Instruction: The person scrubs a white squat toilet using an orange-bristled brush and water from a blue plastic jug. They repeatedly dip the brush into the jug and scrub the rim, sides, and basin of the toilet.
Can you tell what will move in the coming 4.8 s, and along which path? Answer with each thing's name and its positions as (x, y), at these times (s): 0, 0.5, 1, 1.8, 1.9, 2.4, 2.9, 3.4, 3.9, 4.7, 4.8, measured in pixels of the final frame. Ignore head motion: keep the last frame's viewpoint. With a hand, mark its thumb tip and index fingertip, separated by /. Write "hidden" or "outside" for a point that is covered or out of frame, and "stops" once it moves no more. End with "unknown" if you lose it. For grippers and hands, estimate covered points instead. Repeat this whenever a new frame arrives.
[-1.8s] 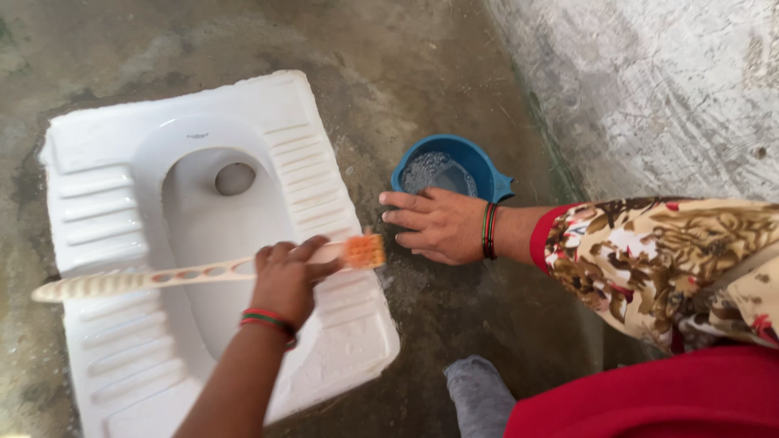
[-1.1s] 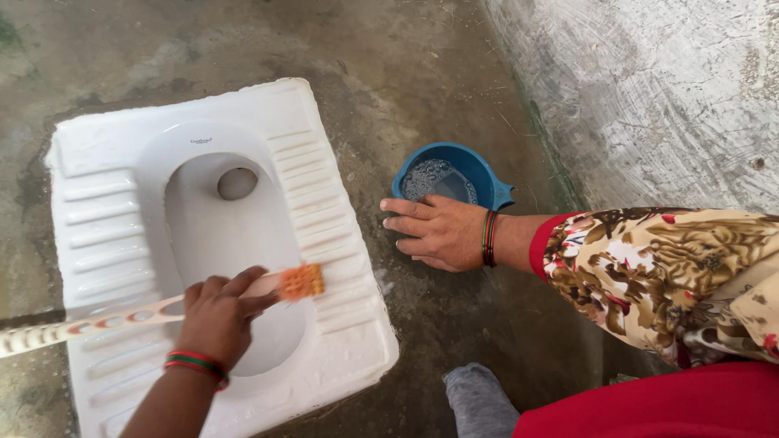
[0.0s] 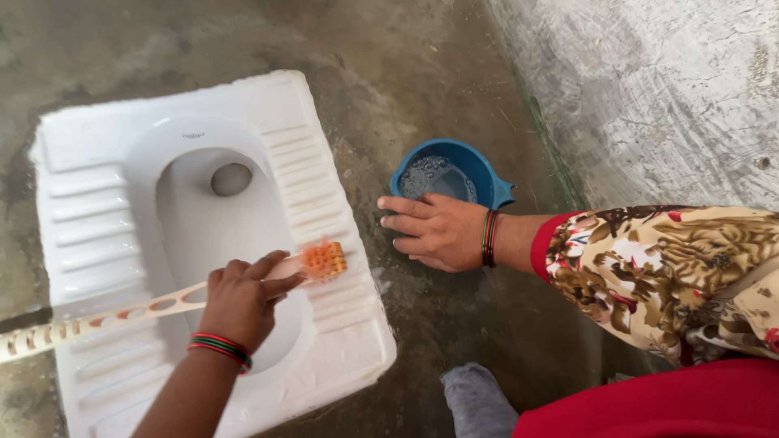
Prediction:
long-handled toilet brush with orange bristles: (164, 305) (154, 324) (159, 312) (151, 323) (161, 315) (156, 303) (160, 291) (152, 289) (166, 278) (152, 272) (154, 266)
left hand: (272, 296)/(302, 279) (248, 305)/(272, 287) (255, 291)/(284, 278) (258, 296)/(280, 279) (260, 289)/(284, 272) (257, 283)/(280, 265) (262, 269)/(286, 252) (251, 266)/(273, 249) (267, 257)/(291, 242) (247, 249)/(273, 232) (247, 249)/(271, 231)

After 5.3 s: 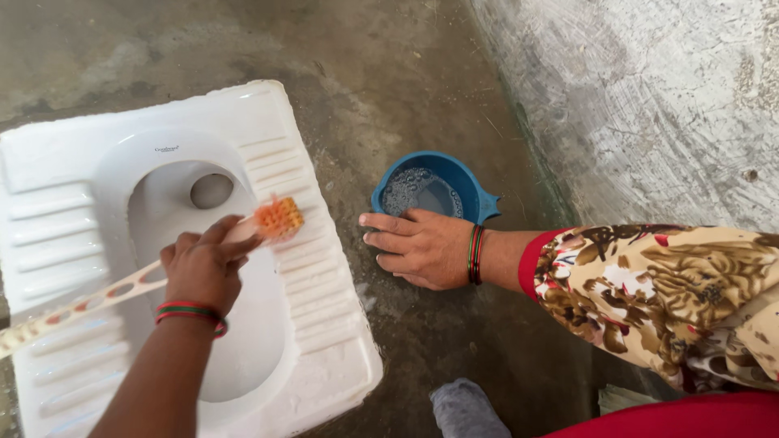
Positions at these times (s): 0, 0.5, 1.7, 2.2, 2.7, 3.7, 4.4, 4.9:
long-handled toilet brush with orange bristles: (134, 285) (135, 269) (167, 259) (167, 254) (157, 245) (141, 249) (191, 228) (193, 205)
left hand: (238, 262)/(259, 245) (239, 248)/(258, 230) (266, 241)/(290, 227) (255, 228)/(281, 211) (241, 216)/(264, 196) (228, 206)/(247, 180) (259, 160)/(268, 131) (243, 127)/(240, 95)
right hand: (402, 276)/(391, 264) (402, 280)/(391, 262) (399, 284)/(390, 263) (398, 284)/(388, 264) (399, 285)/(389, 263) (395, 288)/(385, 266) (395, 289)/(382, 267) (400, 300)/(347, 263)

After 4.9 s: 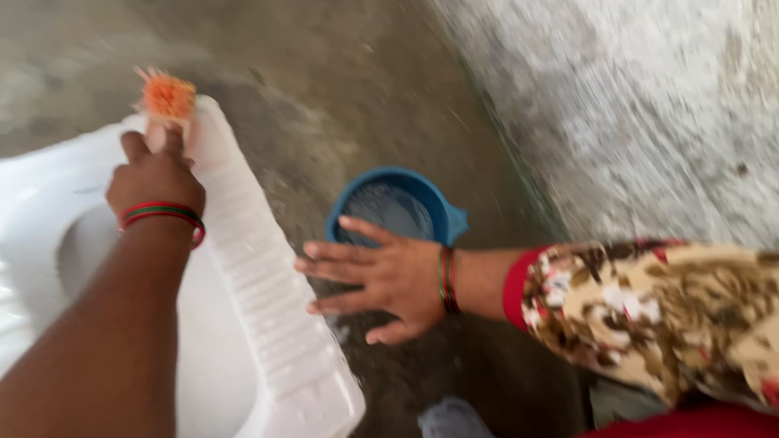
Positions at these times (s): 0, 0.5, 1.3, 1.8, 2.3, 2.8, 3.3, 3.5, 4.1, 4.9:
long-handled toilet brush with orange bristles: (140, 262) (125, 251) (157, 289) (162, 300) (149, 284) (139, 272) (157, 264) (203, 304) (209, 298) (217, 293)
left hand: (184, 169)/(176, 133) (170, 158)/(159, 117) (220, 212)/(223, 170) (220, 218)/(218, 173) (216, 201)/(219, 156) (189, 188)/(185, 140) (203, 180)/(193, 136) (236, 212)/(227, 163) (247, 215)/(234, 165) (237, 210)/(225, 157)
right hand: (374, 340)/(310, 311) (356, 323)/(312, 275) (275, 243)/(235, 188) (271, 224)/(229, 163) (268, 217)/(241, 169) (266, 214)/(241, 169) (265, 217)/(243, 175) (267, 215)/(248, 175) (268, 212)/(259, 182) (283, 199)/(261, 180)

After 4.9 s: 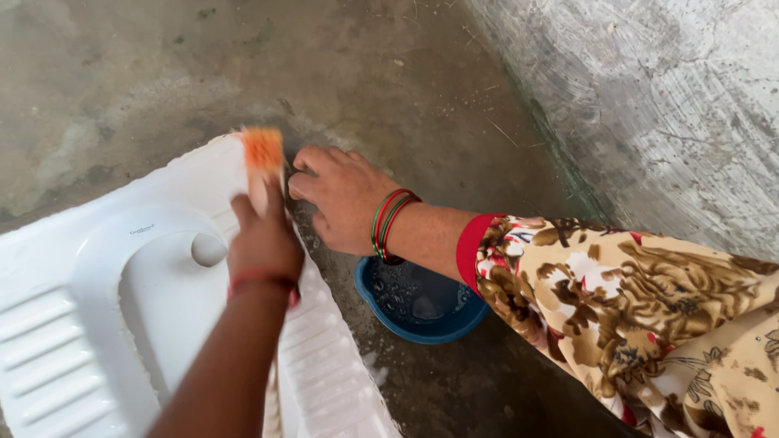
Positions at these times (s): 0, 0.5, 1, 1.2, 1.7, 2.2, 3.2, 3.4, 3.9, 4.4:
long-handled toilet brush with orange bristles: (268, 304) (258, 303) (258, 293) (194, 309) (213, 297) (213, 288) (280, 329) (266, 370) (295, 382) (309, 380)
left hand: (282, 225)/(270, 176) (273, 219)/(257, 171) (272, 215)/(254, 167) (203, 221)/(183, 177) (220, 208)/(202, 157) (226, 200)/(207, 149) (289, 247)/(275, 197) (287, 283)/(271, 232) (291, 296)/(262, 253) (296, 293)/(269, 250)
right hand: (322, 213)/(302, 196) (317, 212)/(305, 197) (317, 216)/(306, 200) (316, 216)/(307, 201) (315, 218)/(307, 204) (316, 218)/(307, 204) (317, 219)/(314, 211) stops

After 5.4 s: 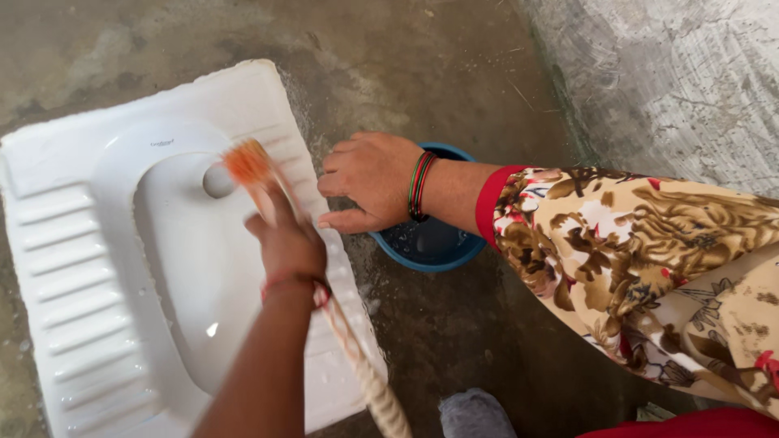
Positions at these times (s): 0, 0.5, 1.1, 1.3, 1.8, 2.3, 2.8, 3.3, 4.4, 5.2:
long-handled toilet brush with orange bristles: (323, 298) (330, 278) (317, 260) (338, 311) (328, 328) (320, 356) (316, 369) (301, 392) (313, 356) (313, 357)
left hand: (308, 225)/(269, 185) (299, 211)/(254, 179) (280, 191)/(236, 160) (301, 227)/(252, 195) (311, 254)/(274, 214) (305, 276)/(274, 238) (298, 299)/(270, 263) (323, 312)/(318, 266) (319, 259)/(308, 248) (285, 261)/(264, 242)
right hand: (326, 228)/(344, 198) (326, 228)/(345, 199) (326, 231)/(344, 202) (326, 230)/(345, 201) (328, 229)/(346, 201) (332, 228)/(348, 201) (335, 233)/(351, 207) (345, 225)/(347, 203) (296, 242)/(275, 256) (295, 270)/(299, 271)

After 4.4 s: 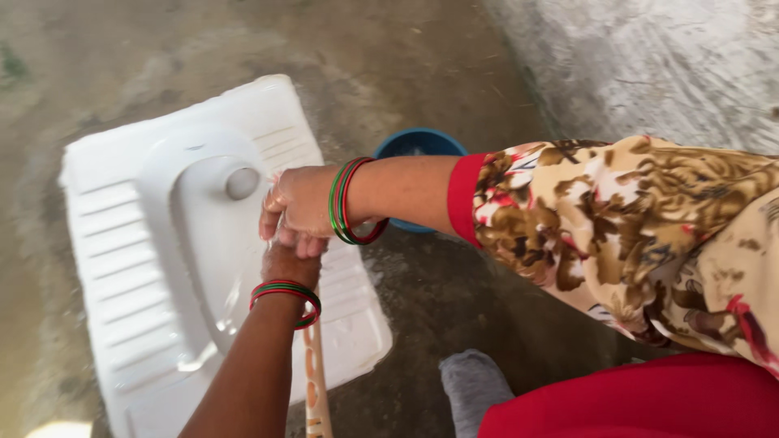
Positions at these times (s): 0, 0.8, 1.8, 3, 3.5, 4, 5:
long-handled toilet brush with orange bristles: (312, 341) (312, 339) (365, 258) (399, 250) (384, 209) (278, 207) (321, 202)
blue plastic jug: (421, 180) (421, 180) (421, 180) (419, 175) (196, 203) outside outside
left hand: (316, 249)/(306, 240) (283, 251)/(263, 234) (263, 232)/(251, 195) (363, 168)/(366, 154) (143, 217)/(138, 198) outside (26, 268)/(24, 238)
right hand: (295, 224)/(276, 239) (294, 254)/(297, 256) (272, 223)/(270, 213) (316, 270)/(306, 259) (296, 280)/(271, 283) (183, 305)/(180, 295) (223, 291)/(206, 287)

